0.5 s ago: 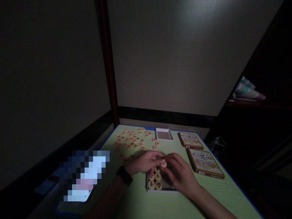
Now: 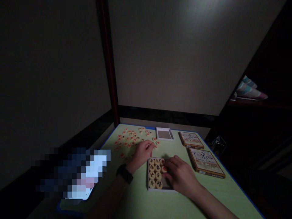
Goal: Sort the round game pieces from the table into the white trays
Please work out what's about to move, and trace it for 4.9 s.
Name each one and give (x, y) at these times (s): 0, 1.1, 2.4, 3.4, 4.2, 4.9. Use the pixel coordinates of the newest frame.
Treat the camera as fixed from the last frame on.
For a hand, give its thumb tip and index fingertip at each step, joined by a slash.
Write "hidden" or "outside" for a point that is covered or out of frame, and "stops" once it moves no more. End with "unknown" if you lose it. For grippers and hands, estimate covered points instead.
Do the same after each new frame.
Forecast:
left hand: (154, 144)/(154, 149) (156, 145)/(155, 150) (138, 133)/(135, 136) (148, 147)/(147, 151) stops
right hand: (165, 173)/(163, 167) (166, 172)/(164, 168) (172, 158)/(172, 161) (150, 135)/(148, 135) (143, 134)/(141, 135) (127, 134)/(128, 131)

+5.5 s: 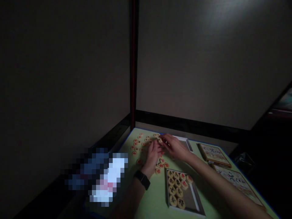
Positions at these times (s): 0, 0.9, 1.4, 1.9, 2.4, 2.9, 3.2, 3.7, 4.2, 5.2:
round wooden chess piece: hidden (176, 157) (177, 159) (179, 161) (185, 173) (190, 186) (190, 186) hidden hidden (191, 186)
left hand: (157, 140)/(161, 142) (178, 155)/(177, 157) (180, 156)/(177, 159) (181, 159)/(180, 161) (189, 170)/(181, 176) (180, 158)/(178, 162) (180, 158)/(178, 163) (181, 158)/(178, 163) (181, 158)/(179, 163) (173, 161)/(168, 163)
right hand: (161, 143)/(158, 140) (192, 193)/(189, 190) (193, 187)/(187, 183) (192, 185)/(188, 180) (188, 178)/(184, 173) (197, 190)/(192, 188) (196, 189)/(190, 185) (194, 191)/(189, 184) (190, 190)/(187, 182) (192, 168)/(201, 179)

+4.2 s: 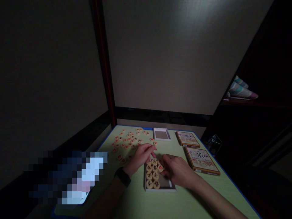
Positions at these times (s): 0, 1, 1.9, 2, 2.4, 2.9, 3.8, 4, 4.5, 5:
round wooden chess piece: hidden (153, 147) (153, 147) (153, 147) (153, 147) (153, 147) (158, 156) (160, 159) hidden hidden
left hand: (156, 146)/(156, 151) (151, 150)/(146, 152) (122, 138)/(124, 138) (122, 138)/(124, 138) (126, 139)/(129, 138) (138, 150)/(145, 148) (142, 144)/(142, 145) (145, 142)/(147, 141) (147, 145)/(149, 145) (147, 146)/(150, 146)
right hand: (166, 172)/(163, 166) (166, 153)/(174, 160) (174, 151)/(179, 157) (175, 153)/(178, 157) (179, 156)/(182, 157) (173, 155)/(172, 153) (157, 147)/(153, 147) (163, 161)/(160, 160) (166, 179)/(158, 176) (166, 178)/(158, 173)

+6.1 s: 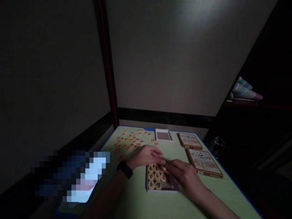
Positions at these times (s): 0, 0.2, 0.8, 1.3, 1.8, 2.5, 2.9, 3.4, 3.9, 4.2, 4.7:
round wooden chess piece: (162, 164) (162, 167) (164, 177) stops
left hand: (165, 164)/(162, 158) (163, 153)/(160, 154) (161, 152)/(159, 154) (147, 140)/(146, 139) (133, 135)/(134, 133) (135, 143)/(136, 141) (135, 142)/(136, 142) (133, 145)/(138, 141) (138, 145)/(139, 144) (138, 146)/(137, 145) (138, 142)/(137, 145)
right hand: (167, 171)/(161, 166) (168, 179)/(159, 174) (167, 179)/(161, 175) (171, 160)/(167, 158) (170, 155)/(166, 155) (170, 156)/(165, 158) stops

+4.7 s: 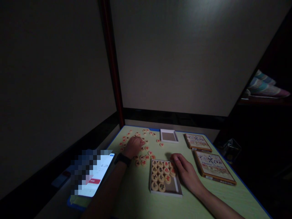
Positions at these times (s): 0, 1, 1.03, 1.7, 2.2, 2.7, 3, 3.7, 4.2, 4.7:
round wooden chess piece: hidden (172, 169) (173, 170) hidden hidden (174, 180) (174, 180) (174, 180) hidden hidden
round wooden chess piece: hidden hidden hidden (150, 153) (150, 153) (150, 153) (151, 153) (166, 162) (175, 178) (175, 179)
left hand: (143, 142)/(142, 145) (167, 159)/(167, 163) (165, 156)/(165, 161) (148, 141)/(148, 147) (149, 151)/(151, 148) (149, 157)/(152, 153) (149, 156)/(152, 153) (166, 163)/(166, 161) (165, 157)/(164, 153) (158, 145)/(157, 145)
right hand: (174, 157)/(171, 161) (175, 173)/(171, 169) (175, 174)/(171, 171) (179, 183)/(172, 182) (179, 180)/(171, 176) (176, 165)/(175, 167) (178, 162)/(177, 163) (173, 169)/(167, 158) (175, 180)/(171, 182) (180, 184)/(175, 181)

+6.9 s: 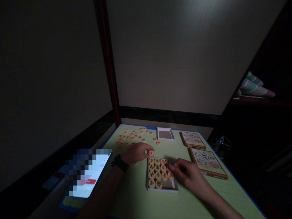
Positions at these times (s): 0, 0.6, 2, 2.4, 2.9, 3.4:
round wooden chess piece: (151, 153) (149, 153) (167, 166) (171, 175) (168, 183) (165, 184)
round wooden chess piece: hidden hidden (164, 161) (159, 150) (151, 141) (153, 143)
left hand: (149, 156)/(153, 152) (147, 155)/(151, 154) (167, 172)/(165, 160) (164, 158)/(160, 151) (156, 145)/(152, 141) (157, 149)/(155, 144)
right hand: (170, 167)/(174, 173) (170, 167)/(175, 174) (172, 171)/(166, 164) (170, 176)/(168, 178) (168, 185)/(168, 192) (169, 185)/(172, 195)

